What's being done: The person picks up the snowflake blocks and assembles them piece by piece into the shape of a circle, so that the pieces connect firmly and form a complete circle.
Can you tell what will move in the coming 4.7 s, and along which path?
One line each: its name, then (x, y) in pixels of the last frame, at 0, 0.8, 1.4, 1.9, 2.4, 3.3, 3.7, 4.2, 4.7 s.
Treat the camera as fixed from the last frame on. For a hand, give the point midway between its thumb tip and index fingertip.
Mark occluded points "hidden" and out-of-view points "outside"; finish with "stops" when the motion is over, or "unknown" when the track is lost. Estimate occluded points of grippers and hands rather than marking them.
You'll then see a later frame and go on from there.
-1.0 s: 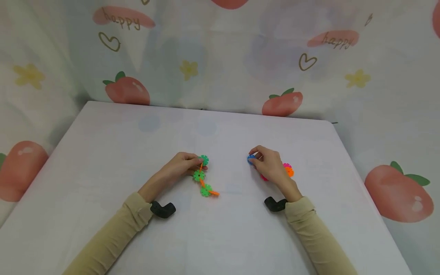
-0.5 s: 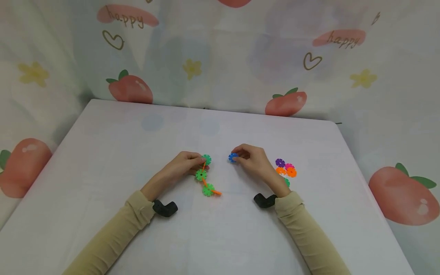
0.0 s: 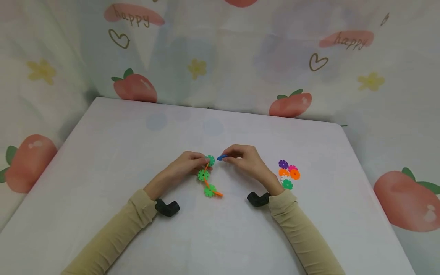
chain of snowflake blocks: (203, 176) (202, 179) (201, 180) (203, 180) (202, 185) stops
blue snowflake block: (221, 158) (218, 162) (217, 163) (218, 162) (215, 164) stops
pink snowflake block: (272, 178) (272, 178) (272, 178) (272, 178) (272, 178) (272, 178) (273, 178) (266, 174) (249, 169)
right hand: (231, 158) (227, 162) (226, 164) (226, 163) (225, 162) (275, 169) (283, 177) (274, 174) (257, 168)

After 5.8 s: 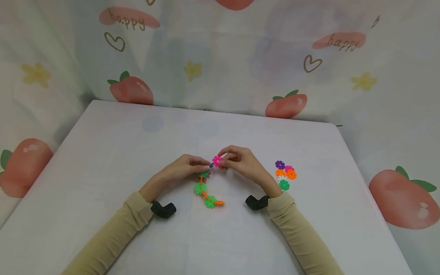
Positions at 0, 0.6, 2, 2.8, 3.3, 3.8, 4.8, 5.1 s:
blue snowflake block: (210, 166) (211, 168) (207, 167) (203, 166) stops
pink snowflake block: (217, 161) (219, 163) (213, 162) (207, 161) stops
orange snowflake block: (291, 174) (291, 174) (291, 174) (291, 174) (291, 174) (292, 173) (263, 165) (252, 164)
right hand: (227, 160) (228, 160) (239, 156) (287, 163) (300, 169) (300, 173) (271, 164) (259, 162)

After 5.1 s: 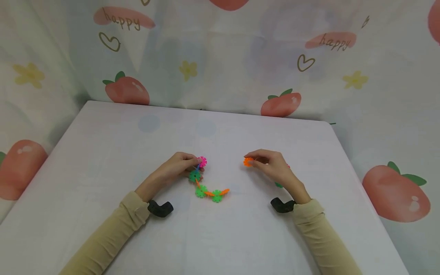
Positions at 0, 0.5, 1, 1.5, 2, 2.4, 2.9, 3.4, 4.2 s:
chain of snowflake blocks: (201, 191) (202, 192) (201, 192) (200, 193) (210, 194) stops
orange snowflake block: (248, 162) (227, 160) (212, 158) (210, 161) stops
right hand: (255, 160) (235, 159) (221, 159) (218, 162) (218, 161) (221, 159) (254, 150) (281, 150) (284, 162)

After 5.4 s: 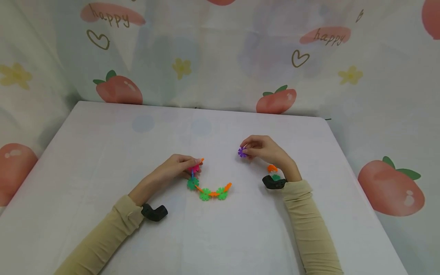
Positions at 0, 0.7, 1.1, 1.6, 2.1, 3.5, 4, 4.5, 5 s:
chain of snowflake blocks: (205, 194) (208, 196) (210, 197) (209, 198) (208, 200) (209, 182) stops
pink snowflake block: (195, 169) (197, 170) (199, 172) (197, 174) (196, 175) (186, 167) stops
orange snowflake block: (201, 161) (203, 162) (204, 164) (203, 166) (203, 167) (188, 159) stops
purple snowflake block: (243, 152) (220, 153) (213, 157) (209, 161) (208, 163) (192, 152) stops
orange snowflake block: (272, 168) (272, 168) (272, 168) (272, 168) (272, 168) (272, 168) (272, 167) (266, 162) (243, 156)
left hand: (208, 164) (210, 165) (212, 167) (211, 168) (212, 167) (200, 155) stops
right hand: (251, 149) (230, 151) (222, 155) (219, 159) (217, 159) (280, 166) (279, 167) (272, 159) (253, 156)

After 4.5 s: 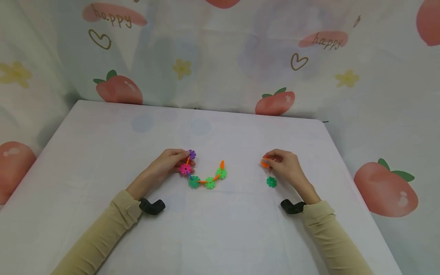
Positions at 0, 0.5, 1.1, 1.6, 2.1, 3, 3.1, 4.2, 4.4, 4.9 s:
orange snowflake block: (265, 163) (243, 157) (222, 151) (205, 151) (198, 150) (198, 151) (198, 151) (194, 152) stops
right hand: (271, 160) (252, 157) (230, 152) (214, 152) (208, 151) (208, 152) (208, 152) (205, 153) (207, 151) (238, 156)

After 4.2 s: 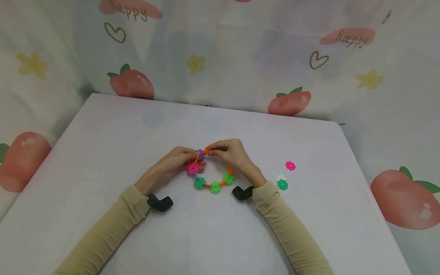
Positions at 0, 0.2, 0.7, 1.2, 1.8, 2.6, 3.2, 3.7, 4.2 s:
chain of snowflake blocks: (215, 187) (217, 188) (218, 186) (223, 176) stops
blue snowflake block: (196, 177) (197, 178) (198, 176) (203, 171) (203, 173) stops
green snowflake block: (283, 184) (283, 184) (283, 184) (283, 184) (285, 184) (267, 167) (238, 152) (221, 146) (210, 146)
left hand: (210, 156) (212, 153) stops
right hand: (216, 152) (218, 150) (250, 156) (278, 168) (293, 184) (274, 167) (246, 150) (230, 144) (219, 143)

